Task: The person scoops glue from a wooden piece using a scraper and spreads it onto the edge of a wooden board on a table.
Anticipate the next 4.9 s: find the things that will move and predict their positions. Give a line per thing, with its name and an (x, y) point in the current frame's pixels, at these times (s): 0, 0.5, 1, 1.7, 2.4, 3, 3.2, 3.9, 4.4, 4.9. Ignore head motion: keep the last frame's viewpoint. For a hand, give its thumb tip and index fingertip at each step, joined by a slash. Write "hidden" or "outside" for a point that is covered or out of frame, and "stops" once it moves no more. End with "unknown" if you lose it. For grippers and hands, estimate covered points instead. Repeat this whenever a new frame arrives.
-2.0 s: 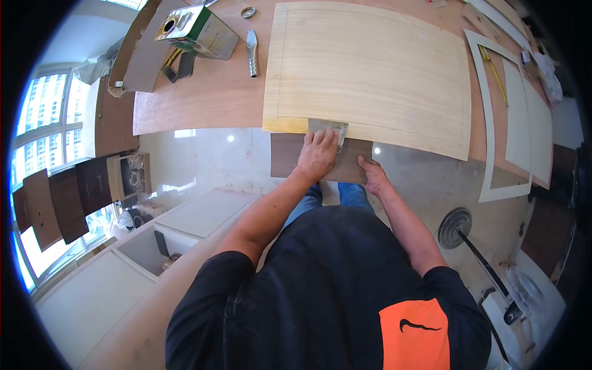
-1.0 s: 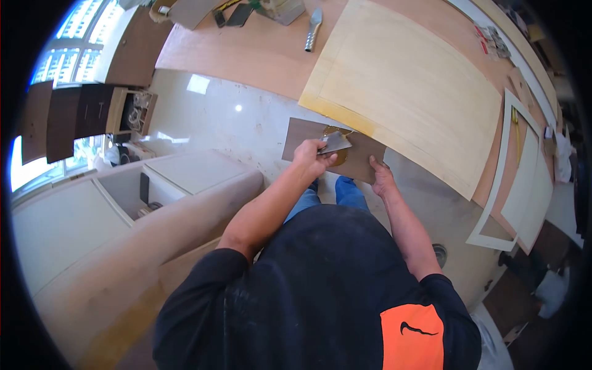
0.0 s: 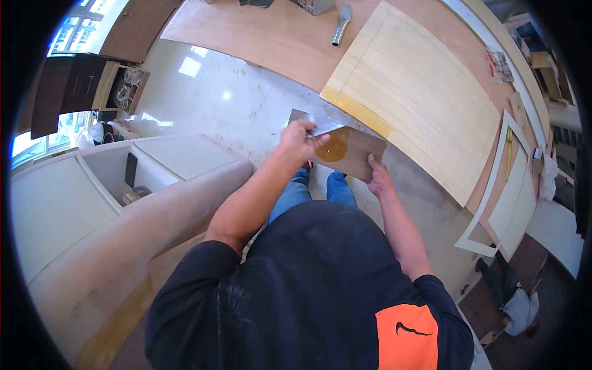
flat metal scraper: (325, 126) (320, 115) (289, 87) (316, 99) (306, 93) (329, 99) (360, 118) (376, 134) (352, 113) (415, 165)
dark brown wooden glue palette: (336, 146) (341, 153) (332, 149) (329, 154) (327, 153) (339, 160) (345, 162) (365, 168) (372, 171) (380, 173)
left hand: (311, 123)/(313, 123) (312, 111)/(318, 110) (283, 92)/(285, 85) (308, 116)/(321, 104) (305, 109)/(313, 95) (329, 114)/(333, 105) (360, 135)/(362, 124) (373, 149)/(378, 141) (355, 125)/(353, 119) (408, 173)/(417, 166)
right hand: (369, 154)/(365, 152) (372, 158)/(367, 156) (368, 156)/(366, 155) (364, 161)/(361, 160) (363, 160)/(360, 159) (373, 170)/(368, 169) (379, 175)/(373, 173) (397, 182)/(390, 180) (402, 186)/(397, 182) (412, 189)/(405, 185)

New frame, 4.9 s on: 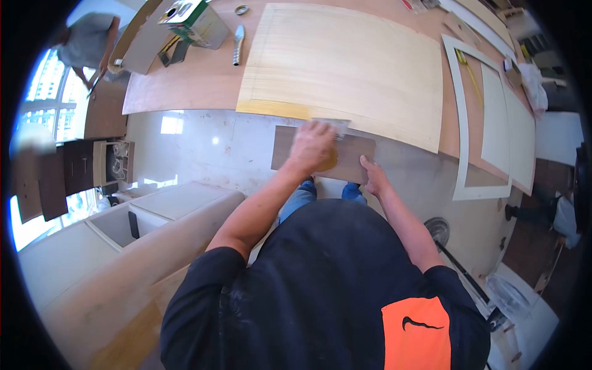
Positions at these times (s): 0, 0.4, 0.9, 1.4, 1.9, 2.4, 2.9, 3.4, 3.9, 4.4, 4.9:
flat metal scraper: (330, 129) (299, 130) (312, 145) (321, 151) (322, 150) (324, 150) (326, 139) (328, 128) (327, 125) stops
dark brown wooden glue palette: (324, 154) (328, 150) (322, 152) (323, 153) (326, 149) (325, 150) (325, 148) (325, 150) (329, 161) (335, 166) (337, 169)
left hand: (327, 141)/(334, 130) (292, 141)/(298, 129) (304, 155)/(313, 144) (312, 162)/(321, 150) unknown
right hand: (362, 157)/(358, 157) (365, 152)/(360, 152) (362, 155)/(356, 153) (363, 156)/(361, 155) (366, 150)/(365, 151) (365, 150)/(367, 152) (366, 149)/(368, 153) (366, 153)/(366, 155) (367, 162)/(363, 162) (372, 167)/(370, 169) (375, 170)/(371, 171)

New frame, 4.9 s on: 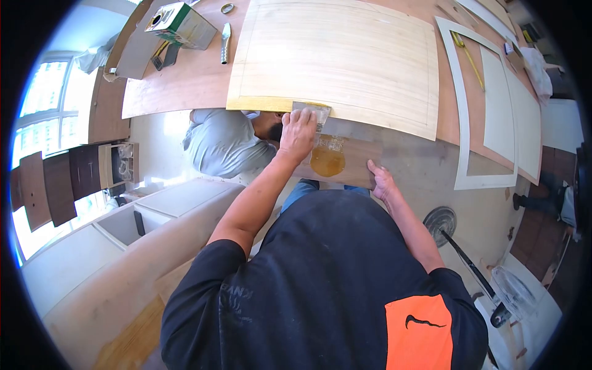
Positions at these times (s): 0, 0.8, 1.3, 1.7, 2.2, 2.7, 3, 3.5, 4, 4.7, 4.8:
flat metal scraper: (311, 116) (312, 117) (312, 116) (312, 116) (313, 115) (305, 115) (300, 115) (294, 119) (289, 114) (289, 112) (303, 113)
dark brown wooden glue palette: (330, 160) (332, 160) (332, 161) (332, 160) (332, 161) (332, 163) (330, 162) (329, 162) (328, 163) (342, 160) (348, 161)
left hand: (312, 129)/(313, 115) (312, 130)/(316, 115) (312, 129)/(316, 113) (311, 130)/(316, 113) (312, 129)/(317, 113) (306, 130)/(309, 113) (299, 130)/(304, 114) (292, 132)/(296, 117) (289, 129)/(293, 113) (295, 123)/(291, 120) (307, 127)/(304, 124)
right hand: (368, 160)/(366, 161) (370, 160)/(368, 161) (370, 161)/(368, 162) (370, 161)/(368, 162) (369, 162)/(368, 163) (369, 162)/(370, 164) (367, 161)/(368, 163) (367, 161)/(369, 163) (364, 161)/(365, 161) (380, 163)/(379, 164) (386, 162)/(383, 165)

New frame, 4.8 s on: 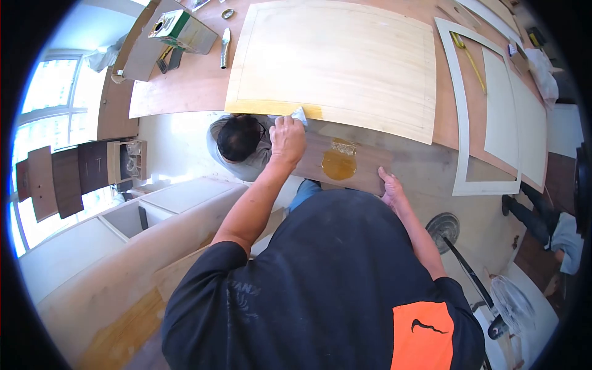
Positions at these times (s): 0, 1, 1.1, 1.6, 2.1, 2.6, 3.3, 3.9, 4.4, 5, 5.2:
flat metal scraper: (294, 117) (331, 120) (332, 124) (280, 116) (291, 120) (286, 115) (289, 118) (293, 122) (305, 118) (350, 123) (344, 122)
dark brown wooden glue palette: (342, 164) (365, 172) (365, 172) (359, 168) (365, 169) (364, 169) (362, 170) (369, 172) (376, 173) stops
left hand: (297, 130)/(295, 127) (332, 135)/(335, 120) (332, 139)/(335, 124) (285, 123)/(283, 120) (299, 128)/(298, 123) (291, 124)/(290, 114) (291, 126)/(293, 115) (300, 132)/(298, 129) (309, 125)/(307, 123) (351, 134)/(349, 130) (343, 134)/(348, 122)
right hand: (380, 166)/(378, 168) (403, 175)/(405, 176) (402, 175)/(406, 177) (397, 173)/(400, 175) (404, 174)/(406, 176) (401, 175)/(408, 176) (400, 175)/(406, 177) (407, 180)/(408, 180) (413, 180)/(409, 179) stops

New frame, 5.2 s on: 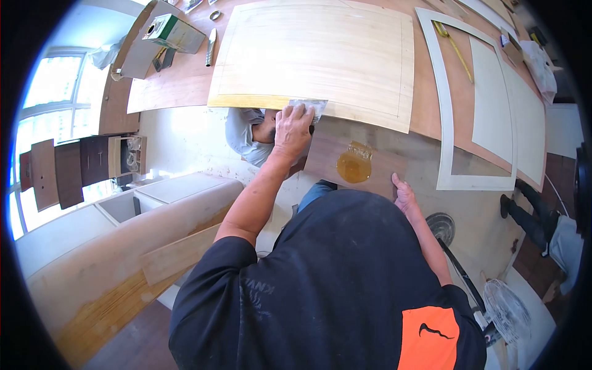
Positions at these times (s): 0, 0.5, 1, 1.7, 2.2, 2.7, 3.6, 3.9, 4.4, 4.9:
flat metal scraper: (308, 110) (321, 116) (316, 116) (313, 114) (304, 117) (291, 110) (288, 112) (270, 113) (278, 109) (290, 107)
left hand: (307, 122)/(312, 110) (318, 135)/(327, 118) (314, 133)/(320, 116) (312, 126)/(315, 111) (303, 126)/(305, 113) (291, 119)/(293, 108) (288, 121)/(290, 110) (271, 119)/(272, 109) (276, 115)/(280, 106) (290, 116)/(290, 109)

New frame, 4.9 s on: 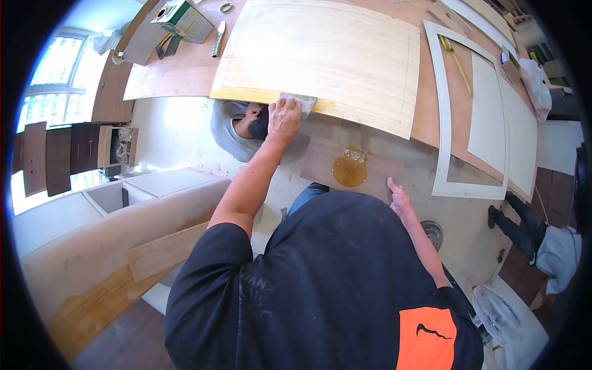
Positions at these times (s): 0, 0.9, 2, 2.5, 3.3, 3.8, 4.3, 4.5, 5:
flat metal scraper: (298, 105) (328, 120) (334, 117) (347, 125) (353, 123) (360, 122) (329, 106) (347, 88) (360, 143)
dark brown wooden glue palette: (352, 169) (355, 166) (358, 169) (357, 156) (352, 155) (357, 162) (362, 147) stops
left hand: (297, 113)/(298, 106) (328, 132)/(334, 118) (333, 127)/(340, 115) (344, 134)/(351, 126) (354, 134)/(356, 123) (352, 132)/(360, 123) (331, 111)/(337, 103) (335, 96)/(340, 90) (350, 152)/(361, 143)
right hand: (388, 177)/(393, 182) (392, 175)/(390, 177) (394, 179)/(391, 179) (393, 164)/(388, 163) (390, 159)/(384, 158) (394, 167)/(390, 167) (402, 156)/(397, 154) stops

